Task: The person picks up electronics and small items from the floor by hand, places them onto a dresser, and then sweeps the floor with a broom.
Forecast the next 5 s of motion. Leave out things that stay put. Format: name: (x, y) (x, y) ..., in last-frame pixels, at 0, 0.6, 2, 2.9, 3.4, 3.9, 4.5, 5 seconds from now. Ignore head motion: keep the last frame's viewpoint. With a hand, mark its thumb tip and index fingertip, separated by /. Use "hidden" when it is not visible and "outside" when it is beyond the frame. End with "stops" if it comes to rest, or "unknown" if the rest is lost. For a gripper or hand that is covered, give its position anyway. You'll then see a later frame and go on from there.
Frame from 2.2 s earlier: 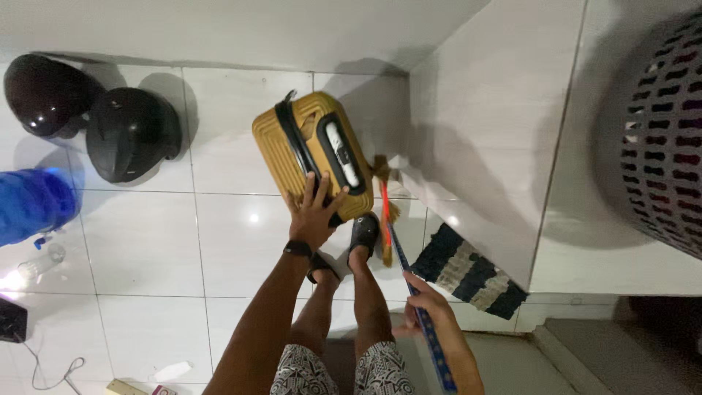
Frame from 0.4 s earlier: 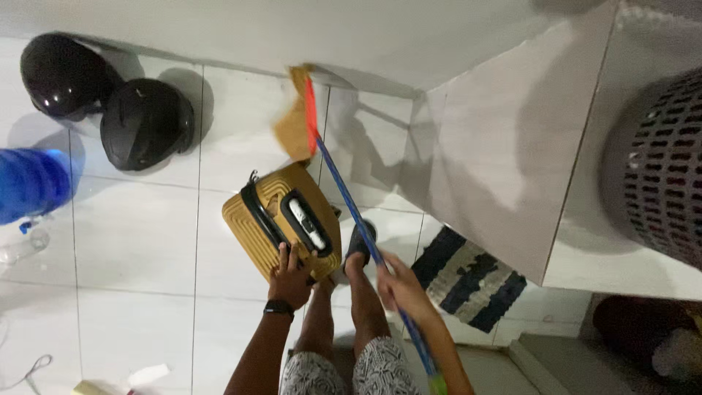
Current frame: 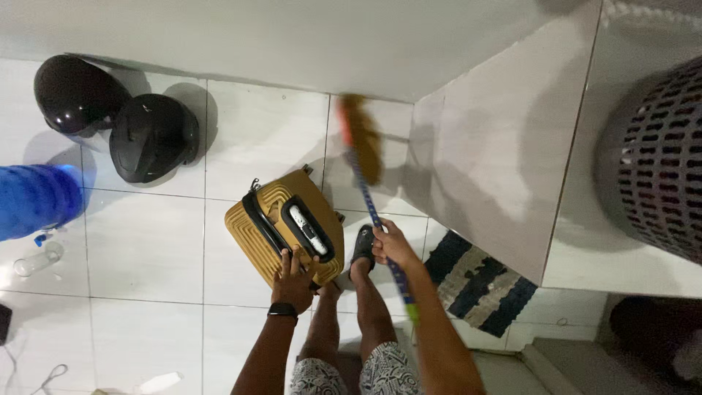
mustard yellow suitcase: (285, 229) (289, 231) (282, 237) (254, 273) (263, 258) (270, 255) (268, 260) (265, 264)
straw broom with blue handle: (369, 200) (372, 201) (287, 182) (330, 211) (339, 187) (379, 197) (378, 199) (398, 207)
left hand: (319, 290)/(319, 259) (320, 287)/(321, 259) (315, 290)/(315, 265) (307, 318)/(291, 286) (309, 309)/(298, 276) (319, 310)/(305, 274) (284, 287)/(253, 276) (283, 282)/(236, 286)
right hand: (372, 227)/(371, 221) (377, 235)/(378, 227) (335, 227)/(326, 223) (373, 278)/(370, 260) (362, 228)/(360, 225) (374, 230)/(378, 213) (374, 224)/(377, 212) (393, 246)/(395, 237)

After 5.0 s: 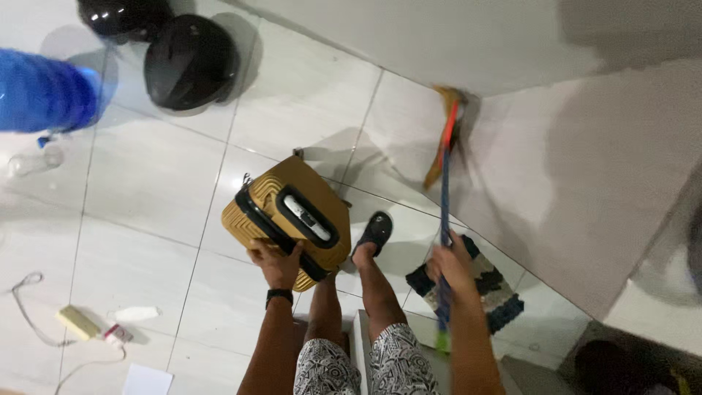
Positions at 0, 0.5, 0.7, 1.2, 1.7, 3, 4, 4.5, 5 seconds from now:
mustard yellow suitcase: (287, 223) (289, 222) (288, 222) (296, 212) (378, 166) (466, 129) (457, 147) stops
straw broom with blue handle: (445, 203) (340, 154) (426, 192) (299, 129) (333, 142) (404, 163) (383, 214) (411, 310) (373, 276)
left hand: (302, 245)/(253, 238) (305, 250)/(256, 237) (304, 251)/(255, 239) (312, 237)/(263, 219) (386, 200)/(355, 164) (424, 187)/(417, 175) (361, 248)/(364, 235) (277, 304)/(291, 289) (256, 329)/(266, 312)
right hand: (430, 240)/(431, 231) (383, 243)/(381, 209) (438, 266)/(444, 254) (343, 200)/(340, 170) (392, 276)/(391, 236) (426, 266)/(425, 237) (397, 261)/(392, 245) (430, 383)/(434, 363) (372, 311)/(369, 324)

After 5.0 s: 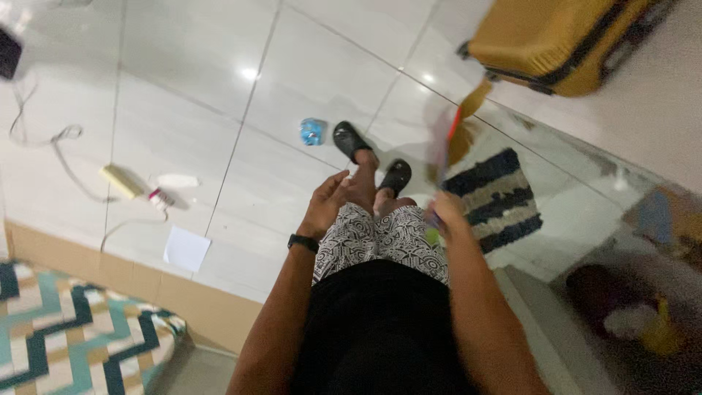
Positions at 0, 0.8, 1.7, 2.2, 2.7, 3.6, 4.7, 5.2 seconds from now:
straw broom with blue handle: (443, 159) (438, 58) outside outside (324, 151) (161, 82) (239, 169) (142, 162)
crumpled blue wrapper: (313, 132) (313, 132) (313, 132) (313, 132) (313, 132) (166, 14) outside outside
left hand: (344, 182)/(348, 171) (319, 118)/(324, 106) outside (309, 42)/(307, 38) (383, 161)/(378, 149) (322, 212)/(322, 201) (343, 206)/(350, 196) (307, 210)/(313, 198)
right hand: (435, 192)/(431, 202) (488, 132)/(486, 142) outside outside (449, 94)/(420, 76) (198, 56)/(196, 44) (237, 108)/(244, 110) (183, 110)/(175, 105)

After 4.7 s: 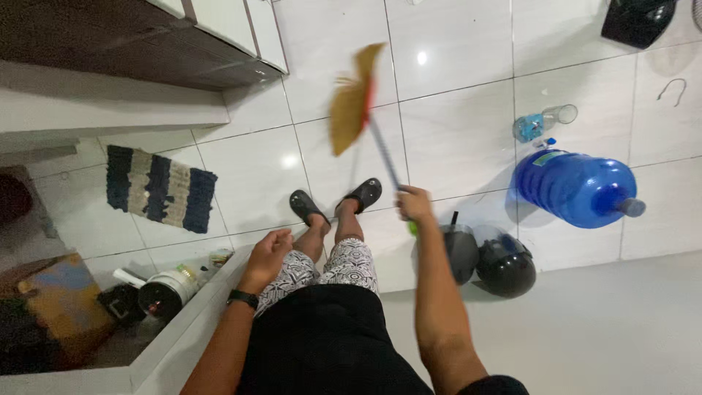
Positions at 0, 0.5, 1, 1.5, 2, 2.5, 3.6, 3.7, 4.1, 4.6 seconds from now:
straw broom with blue handle: (376, 134) (445, 145) (320, 155) (467, 74) (350, 8) outside outside outside outside outside
left hand: (291, 241)/(290, 234) (310, 220)/(312, 219) (329, 190)/(328, 192) (296, 144)/(298, 148) (308, 86)/(313, 93) (323, 47)/(327, 63) outside outside outside outside
right hand: (400, 195)/(396, 189) (426, 222)/(434, 208) (343, 186)/(340, 188) (457, 123)/(456, 125) (380, 86)/(386, 77) (456, 10)/(450, 12) (458, 13)/(454, 11) (489, 16)/(492, 18) outside outside

